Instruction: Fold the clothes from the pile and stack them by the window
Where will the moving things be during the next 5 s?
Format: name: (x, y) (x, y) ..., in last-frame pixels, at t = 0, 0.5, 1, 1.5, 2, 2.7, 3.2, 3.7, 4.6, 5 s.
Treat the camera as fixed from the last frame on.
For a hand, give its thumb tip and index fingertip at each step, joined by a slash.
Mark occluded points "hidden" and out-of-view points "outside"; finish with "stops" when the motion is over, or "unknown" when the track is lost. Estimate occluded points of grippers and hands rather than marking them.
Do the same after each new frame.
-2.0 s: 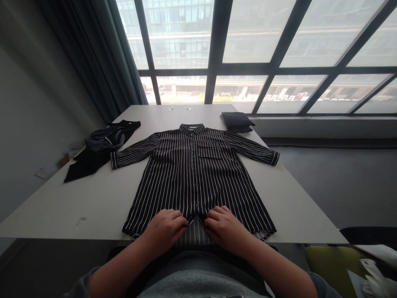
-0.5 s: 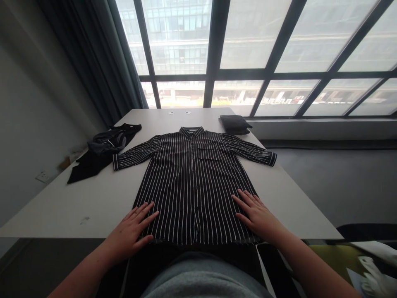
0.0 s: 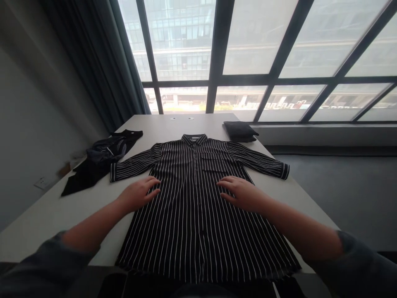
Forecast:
left hand: (159, 189)/(160, 183) (167, 150)/(165, 146) (160, 149)/(156, 145) (134, 165)/(134, 160) (119, 170)/(115, 169) (120, 169)/(111, 169) (120, 167)/(112, 169) (129, 139)/(126, 137) (183, 151)/(180, 153) (166, 168)/(162, 159)
right hand: (220, 194)/(214, 186) (181, 146)/(180, 140) (178, 144)/(181, 139) (178, 144)/(182, 139) (179, 140)/(181, 136) (259, 167)/(260, 163) (257, 166)/(262, 163) (255, 166)/(258, 163) (253, 166)/(255, 162) (245, 170)/(242, 164)

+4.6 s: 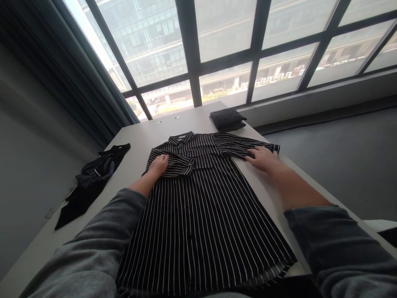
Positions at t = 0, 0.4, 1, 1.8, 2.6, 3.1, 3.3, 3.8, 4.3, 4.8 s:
black shirt with white stripes: (192, 200) (185, 196) stops
left hand: (168, 156)/(168, 159) (155, 178)/(151, 170) (137, 258)/(136, 234) (131, 266)/(129, 238) (153, 246)/(155, 223) (249, 244)/(252, 217) (256, 276)/(267, 253) (180, 232)/(188, 212) (112, 253)/(120, 233) (116, 248)/(120, 232)
right hand: (245, 155)/(247, 150) (236, 163)/(233, 156) unknown

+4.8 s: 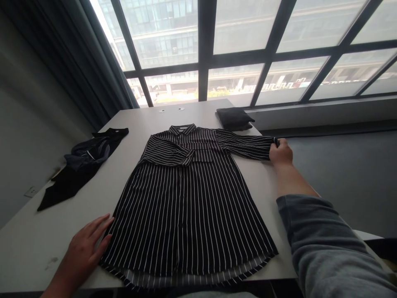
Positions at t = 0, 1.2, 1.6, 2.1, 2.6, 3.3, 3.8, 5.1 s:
left hand: (109, 235)/(113, 219) (109, 235)/(114, 219) (109, 235)/(114, 219) (110, 235)/(115, 219) (110, 235)/(116, 220) (115, 240)/(124, 223) (136, 235)/(134, 214) (191, 260)/(201, 231)

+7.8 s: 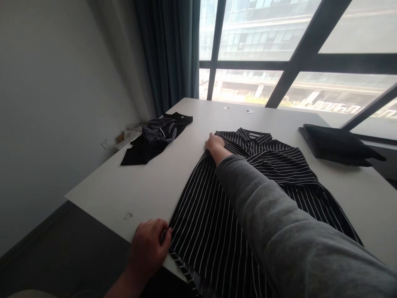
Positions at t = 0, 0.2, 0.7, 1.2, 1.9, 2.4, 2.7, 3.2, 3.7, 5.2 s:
black shirt with white stripes: (245, 203) (246, 202) (247, 203) (253, 204) (254, 205) (256, 208) (256, 208) (256, 208) (256, 208) (267, 212)
left hand: (167, 227)/(165, 234) (166, 227)/(165, 234) (169, 231)/(172, 233) (216, 257)/(221, 268) (248, 281)/(249, 279) (242, 263)/(249, 233) (238, 291)/(258, 265) outside/(256, 283) outside outside
right hand: (207, 140)/(210, 136) (209, 139)/(211, 136) (214, 138)/(214, 138) (240, 135)/(238, 135) (249, 144)/(248, 145) (221, 160)/(223, 151) (222, 161)/(223, 152) (233, 160)/(232, 151) (341, 191)/(331, 182) unknown

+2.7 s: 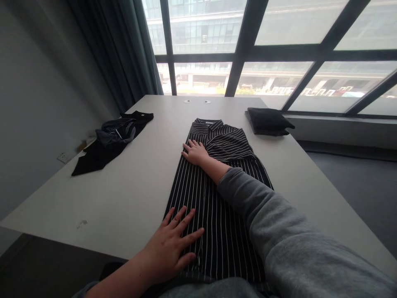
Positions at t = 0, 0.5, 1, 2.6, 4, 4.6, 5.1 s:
black shirt with white stripes: (216, 184) (216, 184) (216, 184) (215, 186) (208, 183) (205, 185) (205, 185)
left hand: (192, 255)/(205, 229) (190, 264)/(203, 243) (239, 269)/(246, 260) (277, 264)/(282, 267) unknown
right hand: (181, 152)/(183, 143) (188, 149)/(188, 141) (269, 158)/(265, 152) unknown

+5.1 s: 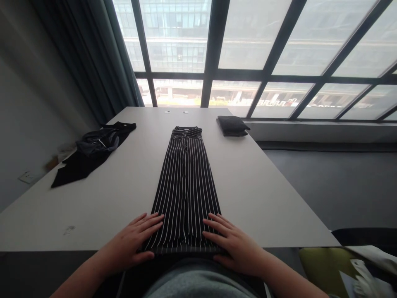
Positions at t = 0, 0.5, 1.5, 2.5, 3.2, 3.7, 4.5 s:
black shirt with white stripes: (186, 180) (186, 180) (186, 181) (186, 188) (186, 180) (188, 172) (187, 170)
left hand: (152, 251)/(166, 223) (147, 229)/(156, 226) (149, 228)/(164, 225) (145, 247)/(159, 248) (149, 205)/(157, 200) (163, 175)/(164, 174) (182, 197)/(188, 184)
right hand: (215, 257)/(201, 235) (225, 232)/(213, 228) (225, 232)/(211, 231) (225, 244)/(217, 246) (224, 202)/(219, 201) (215, 174)/(212, 176) (196, 194)/(194, 179)

